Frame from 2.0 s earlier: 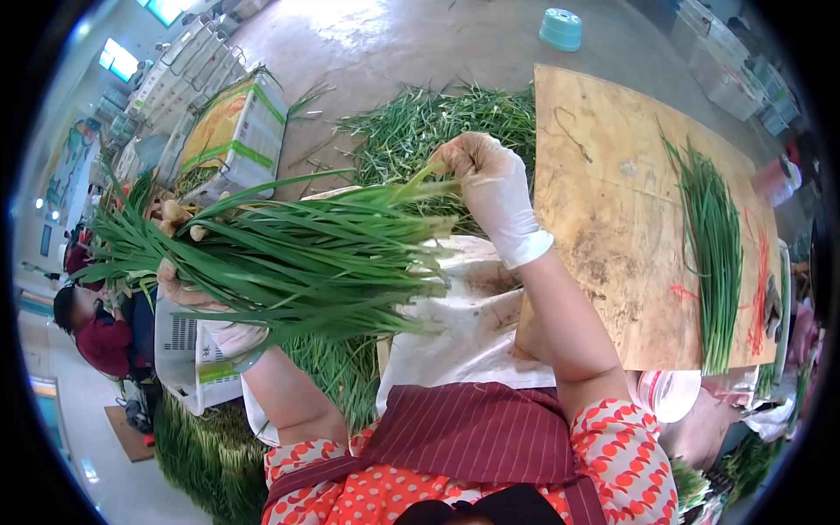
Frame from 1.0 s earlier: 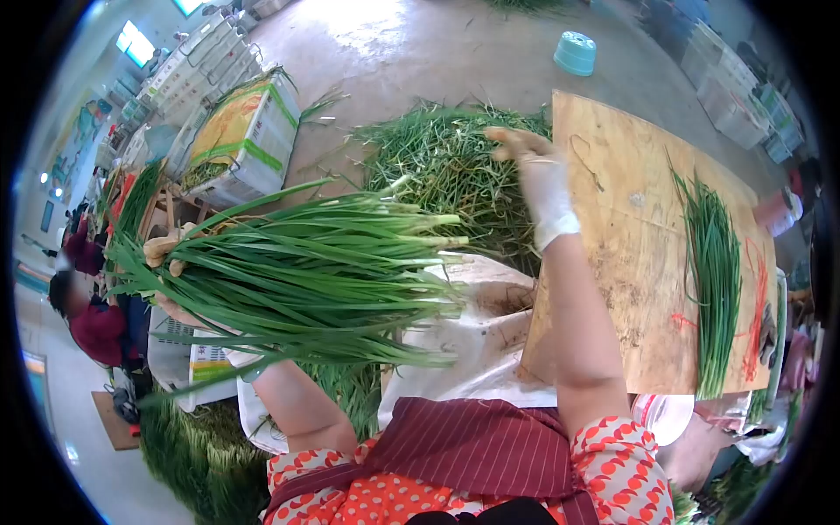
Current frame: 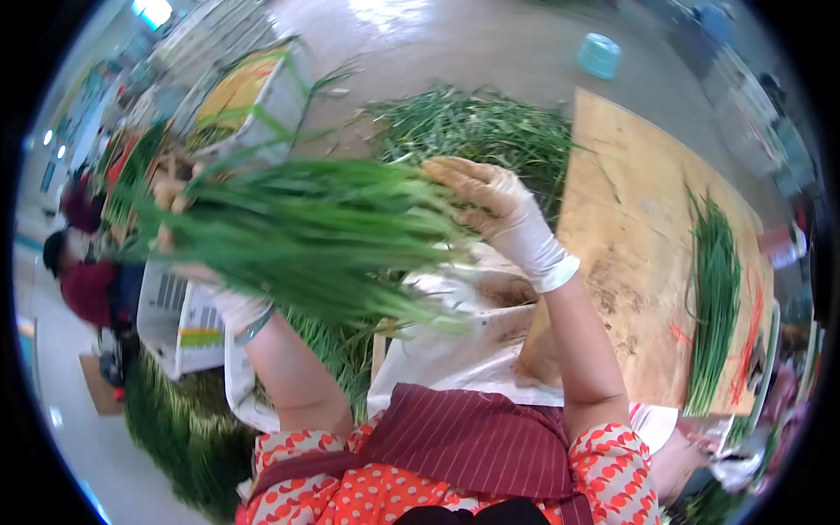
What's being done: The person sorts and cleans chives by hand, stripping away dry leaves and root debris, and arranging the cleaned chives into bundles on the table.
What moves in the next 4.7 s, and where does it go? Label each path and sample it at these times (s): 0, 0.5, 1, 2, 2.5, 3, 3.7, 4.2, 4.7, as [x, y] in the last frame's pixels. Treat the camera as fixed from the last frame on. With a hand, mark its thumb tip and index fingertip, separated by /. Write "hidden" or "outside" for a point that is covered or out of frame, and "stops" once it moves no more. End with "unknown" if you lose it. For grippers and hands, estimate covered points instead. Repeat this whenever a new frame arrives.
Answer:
bunch of green chives: [302, 236] [326, 212] [344, 201] [319, 195] [331, 197] [340, 186] [307, 212] [293, 228] [293, 226]
left hand: [169, 213]/[174, 177] [215, 161]/[228, 145] [212, 163]/[230, 145] [200, 161]/[208, 138] [201, 164]/[212, 145] [203, 155]/[211, 144] [165, 199]/[172, 174] [160, 230]/[166, 212] [166, 229]/[167, 209]
right hand: [459, 214]/[434, 173] [447, 198]/[432, 183] [543, 149]/[530, 149] [442, 197]/[443, 149] [596, 169]/[565, 160] [486, 188]/[471, 171] [549, 117]/[540, 126] [559, 121]/[563, 107] [579, 103]/[565, 105]

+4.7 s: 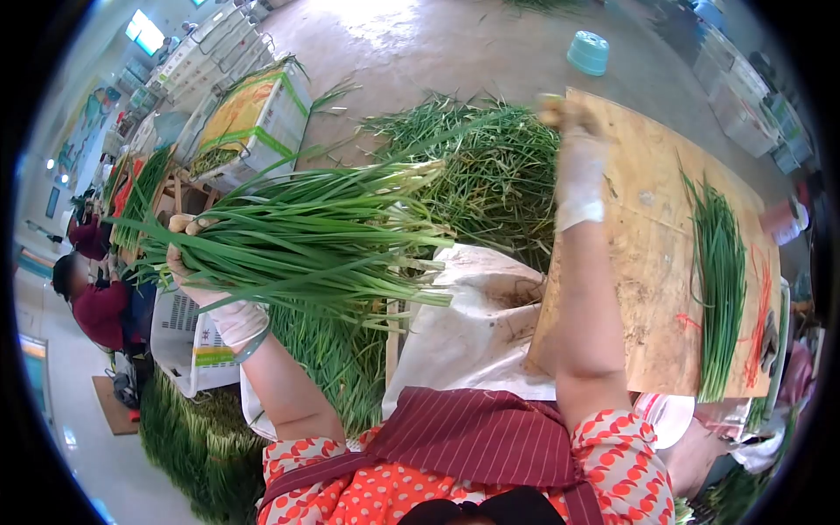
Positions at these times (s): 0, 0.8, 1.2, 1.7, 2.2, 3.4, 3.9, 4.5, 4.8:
bunch of green chives: [299, 239] [296, 241] [306, 241] [313, 245] [312, 247] [320, 244] [322, 245] [320, 242] [312, 243]
left hand: [180, 245]/[180, 226] [177, 257]/[178, 238] [186, 251]/[190, 240] [188, 253]/[195, 236] [190, 253]/[198, 237] [197, 246]/[208, 230] [199, 257]/[204, 235] [214, 245]/[226, 225] [195, 250]/[206, 228]
right hand: [560, 100]/[548, 104] [577, 113]/[564, 109] [415, 203]/[400, 195] [432, 210]/[422, 207] [559, 143]/[537, 136] [441, 198]/[437, 204] [473, 189]/[460, 196] [435, 173]/[434, 163] [514, 133]/[508, 134]

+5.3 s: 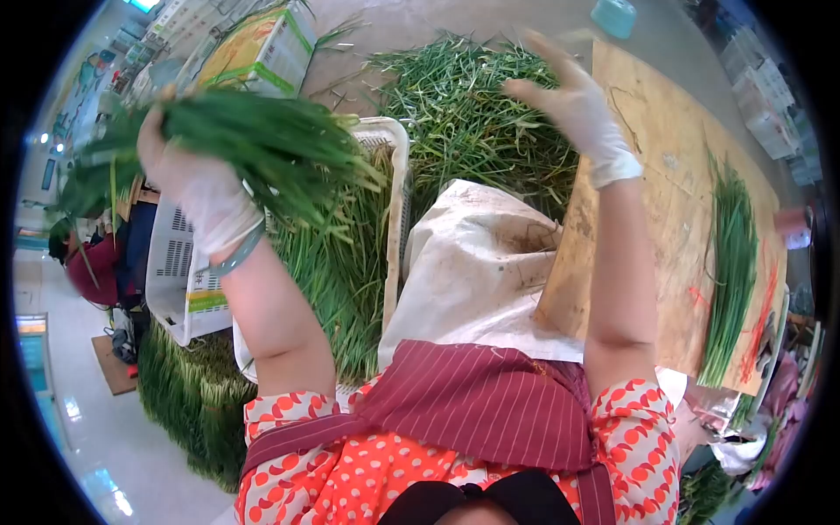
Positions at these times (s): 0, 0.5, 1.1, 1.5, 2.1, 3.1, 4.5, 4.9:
bunch of green chives: [236, 147] [381, 103] [360, 168] [340, 197] [324, 206] [310, 194] [324, 185] [324, 184]
left hand: [160, 115]/[170, 88] [343, 24]/outside [201, 113]/[225, 92] [194, 186]/[209, 161] [190, 213]/[202, 192] [191, 212]/[205, 178] [196, 204]/[203, 179] [192, 208]/[197, 183]
right hand: [507, 87]/[527, 38] [371, 95]/[351, 46] [510, 144]/[499, 123] [551, 121]/[539, 128] [624, 99]/[618, 87] [416, 188]/[407, 164] [651, 139]/[623, 130] [463, 187]/[473, 163]

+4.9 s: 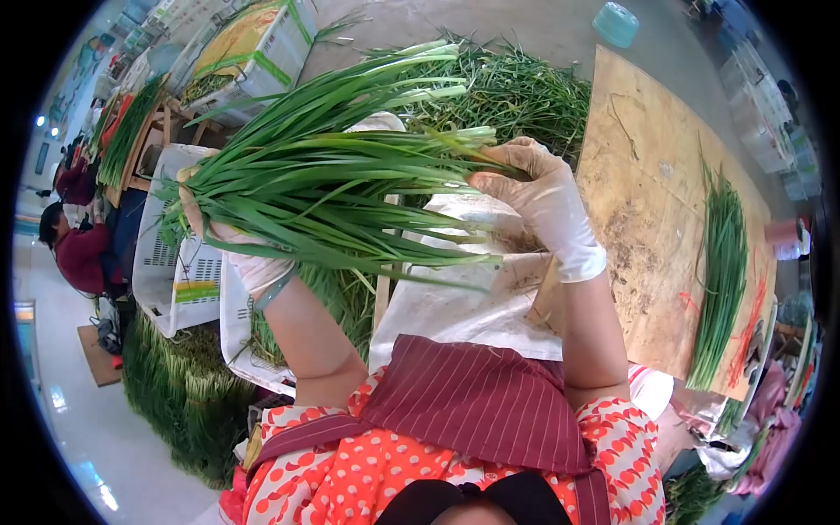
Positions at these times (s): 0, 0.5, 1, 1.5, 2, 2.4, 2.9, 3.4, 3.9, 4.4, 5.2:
bunch of green chives: [325, 173] [323, 172] [327, 176] [334, 172] [337, 176] [342, 183] [328, 172] [332, 178] [333, 175] [323, 170] [333, 169]
left hand: [188, 191]/[195, 166] [186, 199]/[185, 181] [193, 200]/[204, 171] [203, 192]/[222, 157] [204, 192]/[224, 157] [210, 192]/[228, 159] [194, 202]/[211, 169] [200, 199]/[219, 166] [202, 195]/[219, 162] [193, 197]/[212, 161] [208, 183]/[224, 151]
right hand: [471, 182]/[479, 159] [522, 137]/[503, 146] [468, 157]/[464, 141] [416, 131]/[417, 134] [431, 131]/[427, 143] [517, 126]/[504, 139] [525, 122]/[513, 123] [533, 99]/[510, 102] [430, 113]/[416, 121] [418, 188]/[419, 176] [423, 178]/[424, 163]

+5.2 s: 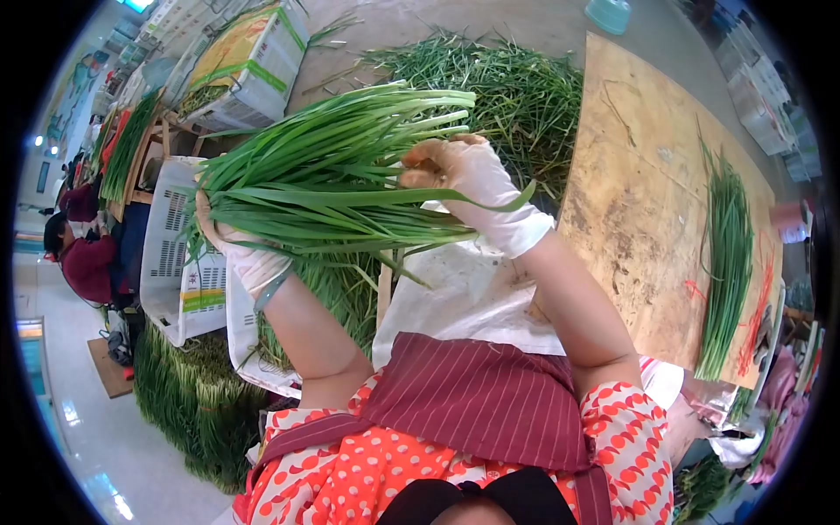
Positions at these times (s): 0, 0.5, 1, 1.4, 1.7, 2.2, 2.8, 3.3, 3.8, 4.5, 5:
bunch of green chives: [325, 173] [325, 175] [314, 178] [296, 180] [309, 169] [298, 124] [296, 108] [337, 95] [313, 90] [330, 97] [339, 98]
left hand: [204, 194]/[218, 162] [199, 195]/[212, 162] [185, 209]/[201, 176] [193, 197]/[209, 164] [186, 192]/[205, 158] [175, 165]/[190, 133] [173, 149]/[188, 110] [191, 125]/[208, 99] [170, 133]/[183, 104] [185, 138]/[195, 107] [198, 135]/[210, 108]
right hand: [411, 177]/[413, 162] [407, 190]/[410, 182] [561, 102]/[555, 90] [382, 190]/[356, 147] [545, 67]/[520, 60] [404, 185]/[397, 167] [489, 208]/[464, 185] [360, 252]/[365, 267] [507, 165]/[520, 135] [472, 219]/[459, 212] [459, 171]/[463, 147]

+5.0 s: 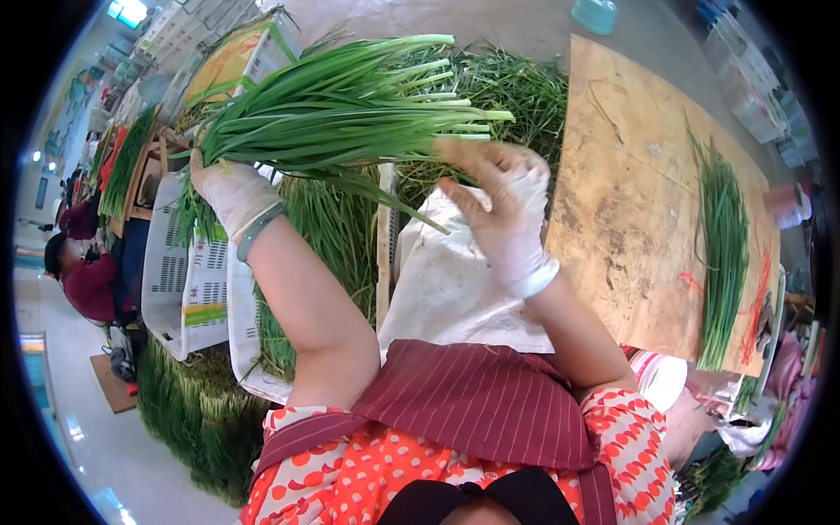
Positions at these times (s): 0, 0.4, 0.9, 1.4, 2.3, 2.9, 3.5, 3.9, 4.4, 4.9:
bunch of green chives: [331, 112] [333, 112] [338, 121] [346, 117] [343, 130] [345, 130] [341, 131] [342, 121] [330, 133] [333, 132]
left hand: [196, 151]/[207, 124] [197, 145]/[207, 120] [203, 142]/[218, 115] [206, 145]/[220, 116] [210, 145]/[224, 116] [209, 149]/[226, 124] [209, 158]/[220, 132] [209, 154]/[220, 129] [204, 162]/[214, 136] [203, 160]/[214, 134]
right hand: [445, 176]/[447, 152] [431, 160]/[436, 141] [439, 153]/[439, 144] [463, 163]/[471, 142] [456, 168]/[449, 174] [454, 169]/[448, 138] [587, 115]/[573, 114] [465, 214]/[462, 190] [525, 252]/[519, 264] [451, 166]/[445, 154]

